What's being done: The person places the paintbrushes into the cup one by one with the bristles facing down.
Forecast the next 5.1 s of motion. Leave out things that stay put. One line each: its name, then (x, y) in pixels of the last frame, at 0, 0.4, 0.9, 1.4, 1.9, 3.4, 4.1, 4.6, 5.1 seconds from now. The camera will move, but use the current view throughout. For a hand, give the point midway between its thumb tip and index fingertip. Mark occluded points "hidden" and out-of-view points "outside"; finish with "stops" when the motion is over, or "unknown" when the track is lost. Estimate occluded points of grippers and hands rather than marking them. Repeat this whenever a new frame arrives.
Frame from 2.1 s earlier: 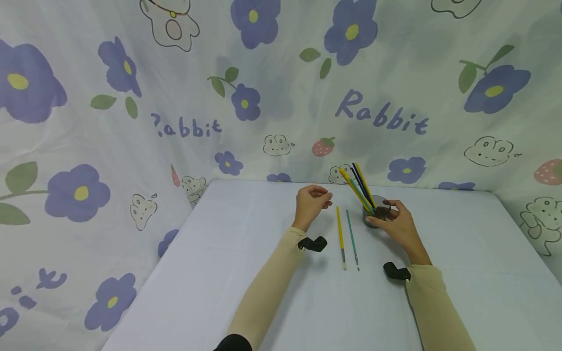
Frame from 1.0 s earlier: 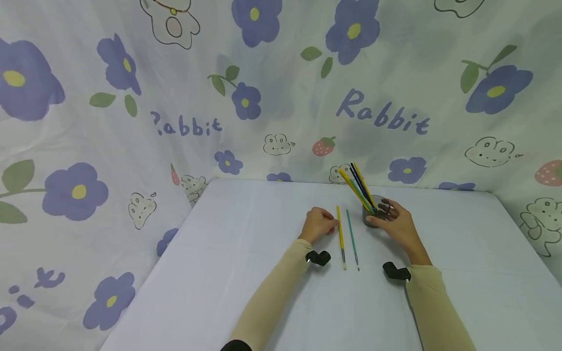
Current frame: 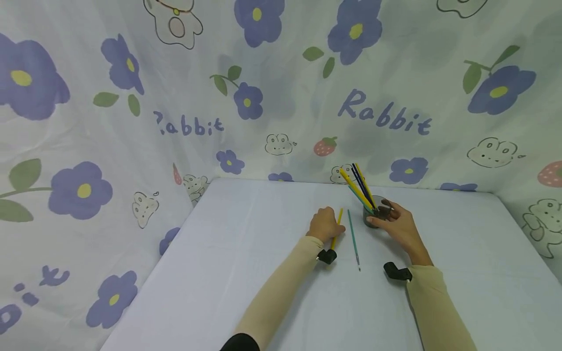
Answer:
yellow paintbrush: (336, 236) (333, 234) (331, 222) (334, 207) (342, 201) (356, 186) (360, 192) (360, 198) (360, 201)
left hand: (330, 229) (327, 228) (319, 211) (319, 202) (325, 195) (344, 181) (348, 184) (339, 184) (326, 191)

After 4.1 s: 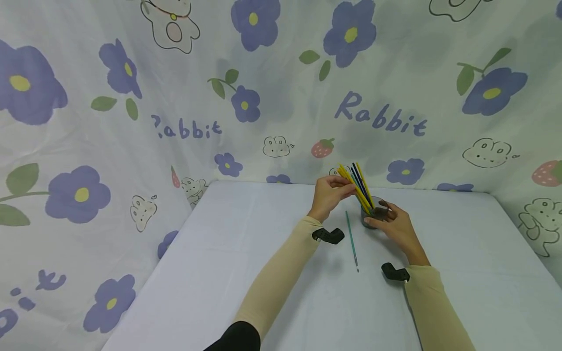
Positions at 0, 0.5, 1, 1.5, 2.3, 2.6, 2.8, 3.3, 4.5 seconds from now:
thin teal paintbrush: (352, 241) (352, 241) (352, 241) (352, 241) (352, 241) (352, 241) (349, 241) (334, 241) (340, 210)
left hand: (346, 185) (336, 185) (323, 192) (324, 210) (340, 223) (342, 228) (339, 231) (330, 230) (320, 204)

